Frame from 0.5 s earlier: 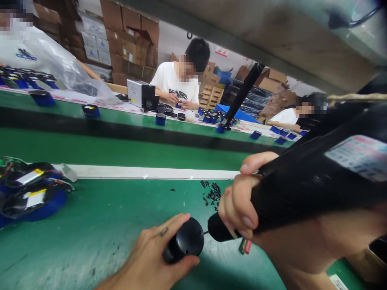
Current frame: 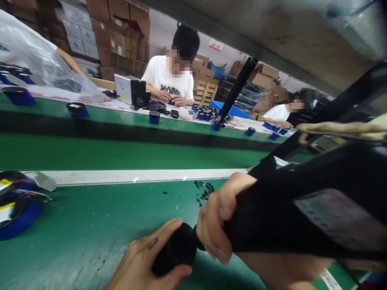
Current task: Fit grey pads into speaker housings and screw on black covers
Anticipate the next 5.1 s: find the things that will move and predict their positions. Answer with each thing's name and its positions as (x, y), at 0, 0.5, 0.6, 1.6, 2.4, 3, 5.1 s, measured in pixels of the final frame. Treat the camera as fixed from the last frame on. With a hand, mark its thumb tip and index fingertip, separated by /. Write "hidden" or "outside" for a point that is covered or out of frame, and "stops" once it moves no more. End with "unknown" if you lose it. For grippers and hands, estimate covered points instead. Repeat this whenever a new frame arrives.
blue speaker housing with black cover: (179, 246) (183, 249) (183, 250) (175, 254) (182, 249) (179, 253) (157, 150)
black electric screwdriver: (296, 209) hidden hidden (239, 162) hidden hidden hidden
left hand: (181, 263)/(181, 221) (178, 254)/(180, 218) (178, 254)/(180, 219) (186, 271)/(181, 221) (177, 256)/(179, 219) (178, 260)/(178, 221) (101, 180)/(98, 170)

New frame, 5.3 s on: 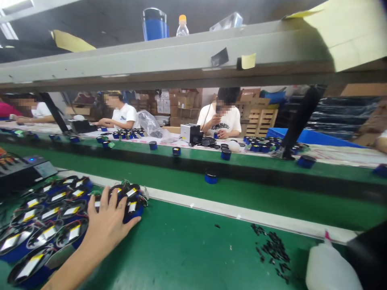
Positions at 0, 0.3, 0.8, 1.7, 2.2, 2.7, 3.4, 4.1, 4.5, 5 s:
open blue speaker housing with battery: (132, 209) (143, 216) (193, 259) (195, 263) (194, 267) (196, 264) (196, 271) (198, 276) (200, 271) (199, 269)
grey pad with circuit board backing: hidden hidden (212, 265) (210, 257) (210, 259) (212, 259) (204, 244) (200, 241) (200, 244) (198, 241)
left hand: (136, 211)/(127, 198) (144, 218)/(139, 204) (185, 278)/(194, 240) (188, 277)/(193, 240) (187, 273)/(193, 244) (191, 286)/(193, 249) outside/(192, 250) outside/(188, 244) (194, 288)/(191, 242) (192, 287)/(190, 236)

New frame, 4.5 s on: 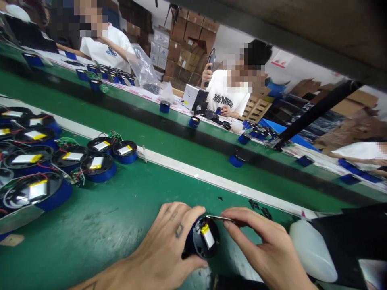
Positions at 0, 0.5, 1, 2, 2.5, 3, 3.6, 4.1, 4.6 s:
open blue speaker housing with battery: (205, 237) (203, 235) (202, 237) (200, 239) (199, 246) stops
grey pad with circuit board backing: (218, 217) (217, 214) (214, 216) (215, 218) (211, 225) (200, 213) (205, 229) (205, 231) (202, 231)
left hand: (199, 252)/(206, 214) (196, 250)/(203, 208) (194, 234)/(203, 207) (200, 222)/(214, 227) (198, 214)/(199, 205) (199, 204)/(195, 206) (199, 217)/(200, 220) (197, 218)/(199, 223) (197, 218)/(199, 228)
right hand: (228, 220)/(224, 220) (228, 219)/(225, 217) (224, 217)/(222, 219) (223, 217)/(222, 214) (221, 220)/(206, 217) (234, 192)/(234, 193) (211, 208)/(212, 213) (206, 212)/(208, 215) (202, 211)/(205, 219)

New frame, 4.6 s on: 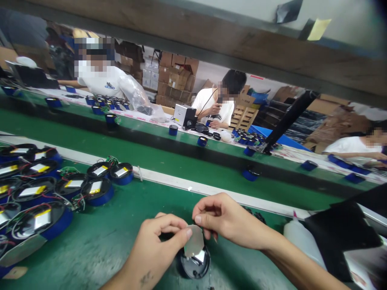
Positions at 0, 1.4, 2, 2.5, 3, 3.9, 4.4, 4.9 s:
blue speaker housing with black cover: (250, 173) (250, 173) (250, 173) (256, 166) (253, 166) (241, 166) stops
grey pad with circuit board backing: (193, 241) (200, 233) (198, 241) hidden hidden (200, 236) (199, 235) (199, 252)
left hand: (189, 229)/(192, 239) (190, 241)/(201, 241) (189, 240)/(201, 227) unknown
right hand: (192, 221)/(196, 229) (204, 246)/(193, 220) (207, 263)/(204, 237) (247, 163)/(251, 163) (207, 157)/(207, 155) (196, 266)/(188, 214) (196, 251)/(187, 225) (195, 272)/(187, 258)

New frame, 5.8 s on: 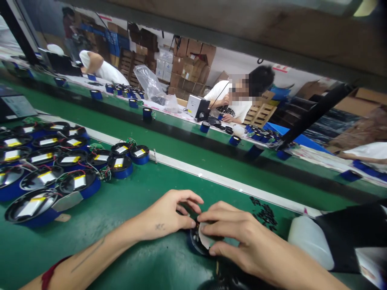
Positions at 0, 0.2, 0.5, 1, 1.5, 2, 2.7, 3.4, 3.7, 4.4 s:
open blue speaker housing with battery: (199, 240) (202, 238) (202, 235) (202, 240) (202, 236) (205, 237) (213, 236) (212, 240) (214, 239) (209, 239)
grey pad with circuit board backing: (205, 235) (204, 235) (204, 233) (207, 239) (206, 235) (210, 236) (214, 232) (218, 229) (220, 225) (212, 236)
left hand: (198, 225)/(204, 206) (197, 223)/(202, 221) (196, 218)/(203, 222) (200, 259)/(211, 211) (199, 260)/(203, 226) (202, 259)/(205, 238) (203, 228)/(210, 232) (202, 228)/(206, 211) (206, 225)/(203, 210) (204, 225)/(205, 222)
right hand: (208, 247)/(196, 240) (207, 246)/(195, 247) (207, 246)/(199, 247) (205, 257)/(201, 252) (210, 250)/(205, 235) (215, 251)/(221, 249) unknown

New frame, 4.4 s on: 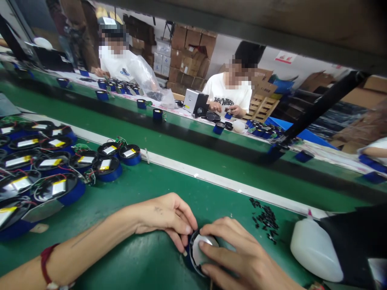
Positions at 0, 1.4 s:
open blue speaker housing with battery: (201, 253) (194, 247)

